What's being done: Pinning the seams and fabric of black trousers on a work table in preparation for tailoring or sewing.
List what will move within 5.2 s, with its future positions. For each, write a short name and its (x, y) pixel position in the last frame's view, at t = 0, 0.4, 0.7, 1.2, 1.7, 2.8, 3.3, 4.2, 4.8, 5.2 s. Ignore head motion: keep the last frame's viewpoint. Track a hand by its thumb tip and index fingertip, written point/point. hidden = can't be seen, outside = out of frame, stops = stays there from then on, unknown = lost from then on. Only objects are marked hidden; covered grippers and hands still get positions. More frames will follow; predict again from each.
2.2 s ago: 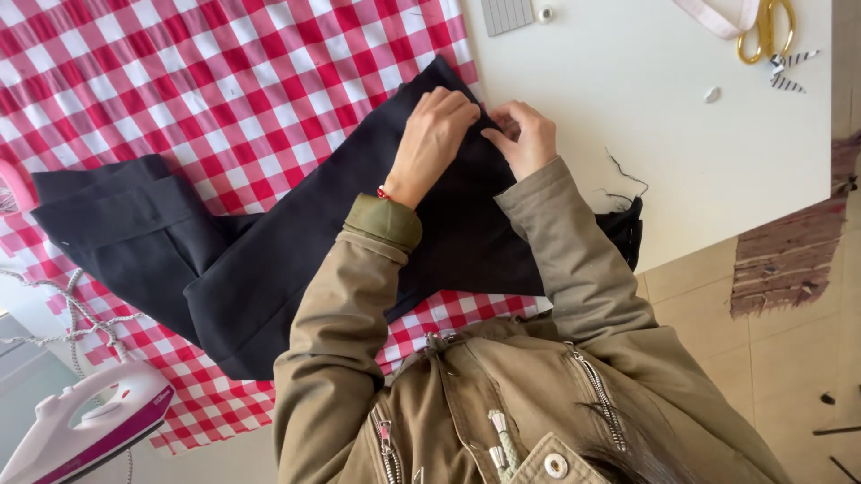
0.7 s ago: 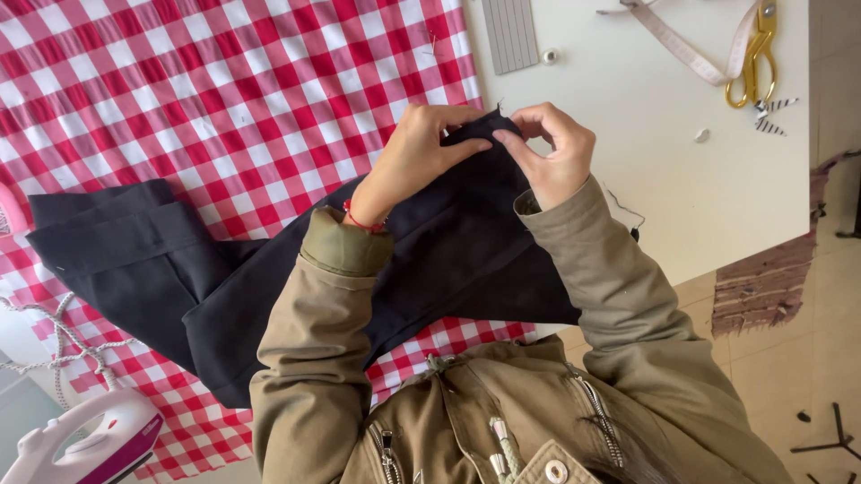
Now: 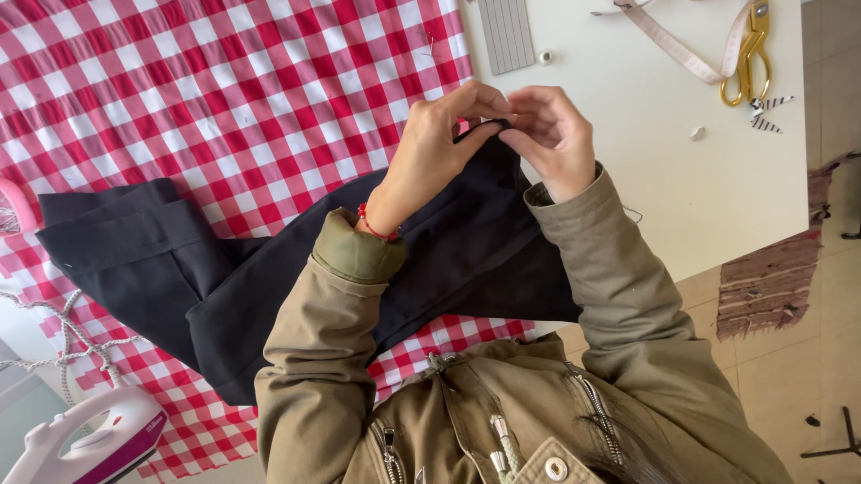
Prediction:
black trousers: (289, 262) (277, 277) (336, 283) (321, 320) (286, 380) (284, 279) (340, 255) (358, 250) stops
left hand: (498, 127)/(500, 100) (446, 163)/(445, 125) (386, 212)/(377, 191) (286, 280)/(270, 271) (277, 453)/(266, 450) (413, 198)/(395, 151) (387, 111)/(393, 105) (400, 95)/(406, 89) stops
right hand: (504, 132)/(513, 108) (517, 121)/(522, 114) (529, 124)/(537, 116) (581, 141)/(592, 138) (676, 246)/(681, 241) (416, 105)/(414, 98) (419, 108)/(420, 99) (423, 105)/(429, 105) stops

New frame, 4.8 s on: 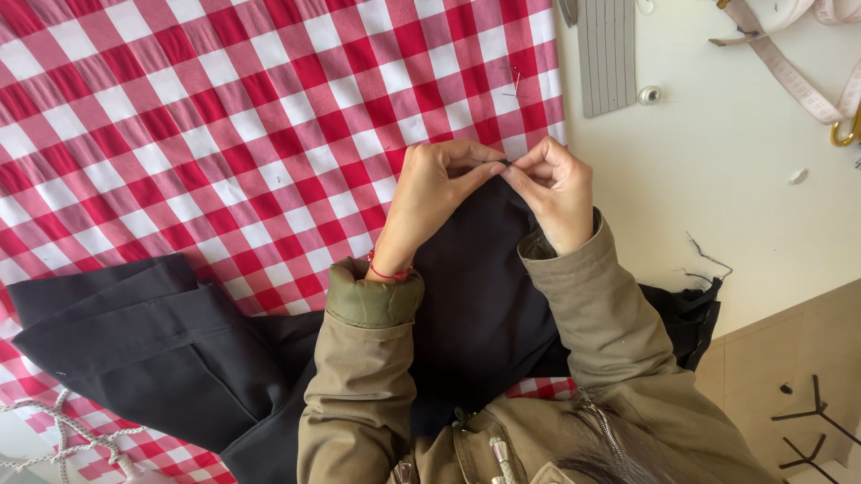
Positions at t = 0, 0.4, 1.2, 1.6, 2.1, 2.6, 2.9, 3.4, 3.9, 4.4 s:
black trousers: (428, 343) (426, 345) (391, 362) (380, 380) (303, 388) (323, 364) (324, 354) (323, 353) (322, 360) (322, 360)
left hand: (497, 166)/(499, 155) (494, 159)/(497, 151) (420, 279)/(406, 253) (375, 300)/(360, 298) (388, 312)/(375, 291) (480, 286)/(463, 230) (495, 267)/(483, 208) (494, 262)/(486, 208) (496, 260)/(489, 208) (477, 297)/(472, 255)
right hand: (507, 167)/(518, 170) (506, 172)/(514, 170) (516, 153)/(519, 145) (513, 147)/(517, 143) (514, 146)/(518, 145) (509, 143)/(517, 143) (494, 152)/(506, 134) (495, 147)/(506, 141) (549, 100)/(553, 92) (537, 95)/(541, 95)

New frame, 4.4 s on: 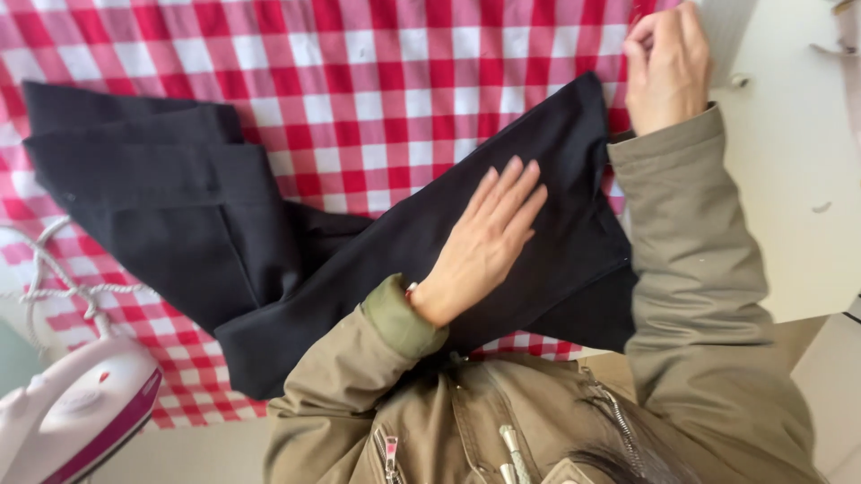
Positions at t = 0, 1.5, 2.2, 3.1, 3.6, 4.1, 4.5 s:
black trousers: (357, 262) (376, 280) (377, 276) (382, 270) (391, 280) stops
left hand: (526, 234)/(540, 189) (419, 201)/(417, 187) (420, 190)/(420, 183) (423, 192)/(420, 182) (428, 198)/(429, 186) (430, 197)/(429, 192) (425, 190)/(427, 181)
right hand: (638, 51)/(646, 50) (449, 216)/(450, 208) (433, 204)/(433, 201) (439, 213)/(446, 205) stops

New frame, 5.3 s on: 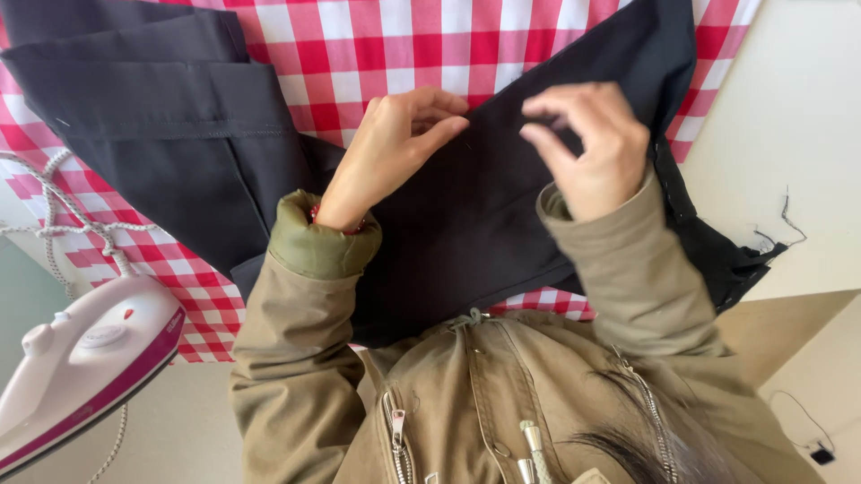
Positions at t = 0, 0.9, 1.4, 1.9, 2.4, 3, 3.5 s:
black trousers: (410, 229) (431, 225) (436, 220) (448, 211) (445, 213) (445, 217) (457, 214)
left hand: (460, 122)/(461, 104) (519, 92)/(514, 62) (538, 83)/(526, 53) (537, 68)/(526, 45) (535, 65)/(521, 49) (540, 69)/(523, 51) (549, 81)/(536, 64)
right hand: (520, 129)/(527, 108) (556, 88)/(565, 73) (559, 90)/(575, 77) outside outside (546, 91)/(552, 88) (544, 94)/(558, 92)

